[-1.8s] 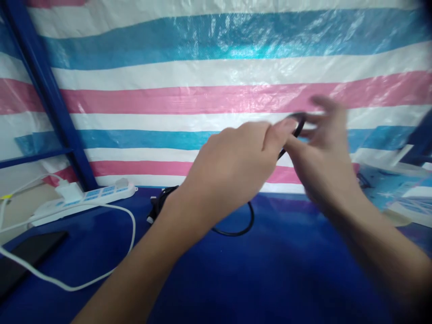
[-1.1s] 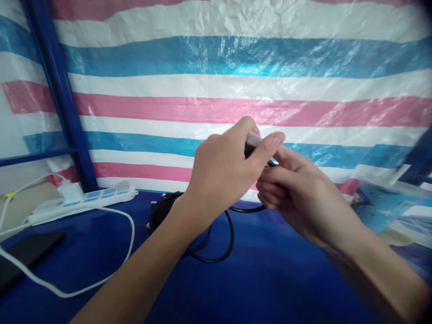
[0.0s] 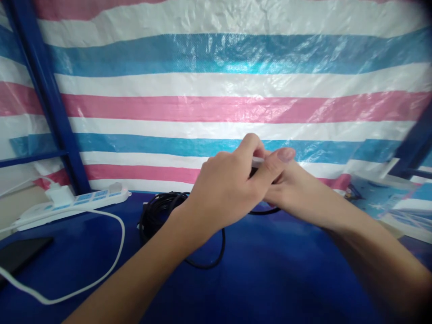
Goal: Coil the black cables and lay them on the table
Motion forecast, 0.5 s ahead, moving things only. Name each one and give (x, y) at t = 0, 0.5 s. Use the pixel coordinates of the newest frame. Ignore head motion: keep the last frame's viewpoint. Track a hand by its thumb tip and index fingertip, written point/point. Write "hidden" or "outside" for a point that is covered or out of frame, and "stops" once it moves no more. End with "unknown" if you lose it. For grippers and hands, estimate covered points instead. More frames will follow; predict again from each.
black HDMI cable: (257, 211) (239, 199)
left hand: (290, 151)/(262, 168) (268, 162)/(256, 158)
right hand: (237, 187)/(237, 189) (260, 148)/(272, 149)

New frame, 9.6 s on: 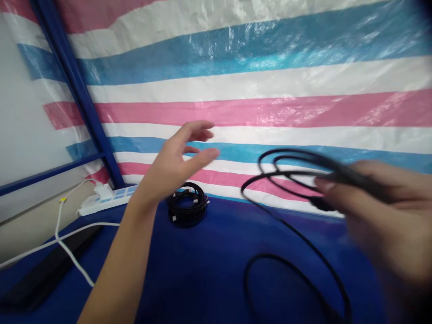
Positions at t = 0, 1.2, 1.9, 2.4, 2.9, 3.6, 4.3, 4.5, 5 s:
black HDMI cable: hidden (258, 199) (255, 184) (275, 182) (324, 172) (255, 188) (255, 192) (237, 157) (232, 177)
left hand: (215, 154)/(217, 132) (273, 188)/(254, 201) (260, 166)/(257, 181) (270, 173)/(256, 171) (273, 176)/(289, 176) (247, 160)/(242, 182) (269, 187)/(249, 191) (230, 151)/(209, 171) (223, 182)/(196, 183)

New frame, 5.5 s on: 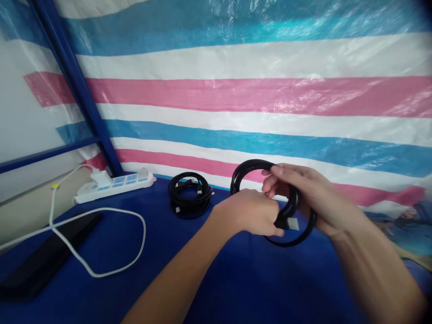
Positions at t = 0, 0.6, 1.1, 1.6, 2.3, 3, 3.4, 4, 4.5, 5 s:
black HDMI cable: (271, 200) (278, 195) (278, 183) (281, 192) (302, 185) (286, 189) (286, 186) (285, 224) (294, 189) (288, 189)
left hand: (285, 235)/(267, 230) (285, 217)/(271, 213) (317, 178)/(296, 192) (324, 181)/(295, 191) (299, 167)/(275, 177) (303, 170)/(283, 160) (290, 168)/(279, 170) (299, 217)/(285, 214) (296, 176)/(287, 156) (255, 135)/(255, 145)
right hand: (267, 166)/(266, 182) (277, 169)/(296, 183) (293, 146)/(262, 168) (280, 191)/(286, 197) (308, 170)/(309, 175) (305, 157)/(317, 177) (296, 166)/(291, 164) (290, 202)/(278, 206) (294, 170)/(293, 173) (296, 169)/(296, 172)

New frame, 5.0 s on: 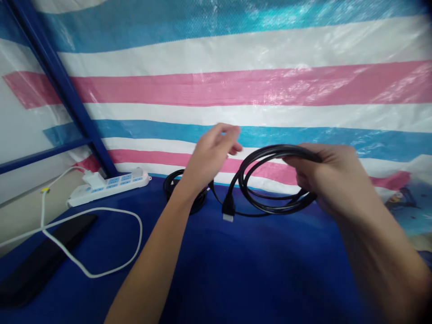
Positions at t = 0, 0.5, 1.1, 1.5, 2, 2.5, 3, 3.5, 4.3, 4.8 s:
black HDMI cable: (277, 180) (290, 160) (261, 186) (267, 189) (258, 179) (253, 209) (276, 198) (273, 200) (275, 204) (275, 205)
right hand: (284, 160)/(284, 163) (295, 157)/(296, 154) (269, 171)/(274, 153) (266, 173)/(255, 149) (261, 162)/(267, 173) (250, 187)/(245, 185) (273, 189)/(272, 186) (274, 195)/(275, 187) (262, 217)/(264, 207) (283, 210)/(287, 200)

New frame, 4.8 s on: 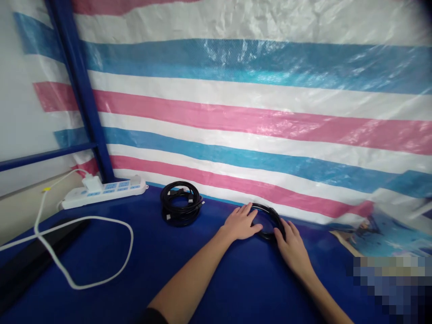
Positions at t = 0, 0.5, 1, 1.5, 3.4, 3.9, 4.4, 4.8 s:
black HDMI cable: (181, 200) (181, 200) (181, 200) (181, 199) hidden (233, 275) (250, 292) (244, 292)
left hand: (264, 226)/(259, 209) (256, 220)/(252, 206) (254, 216)/(252, 205) (185, 213)/(183, 203) (185, 213)/(184, 211) (210, 231)/(213, 230) (227, 253)/(235, 272) (240, 277)/(231, 293)
right hand: (271, 227)/(275, 217) (269, 226)/(273, 217) (269, 226)/(274, 215) (254, 239)/(252, 227) unknown

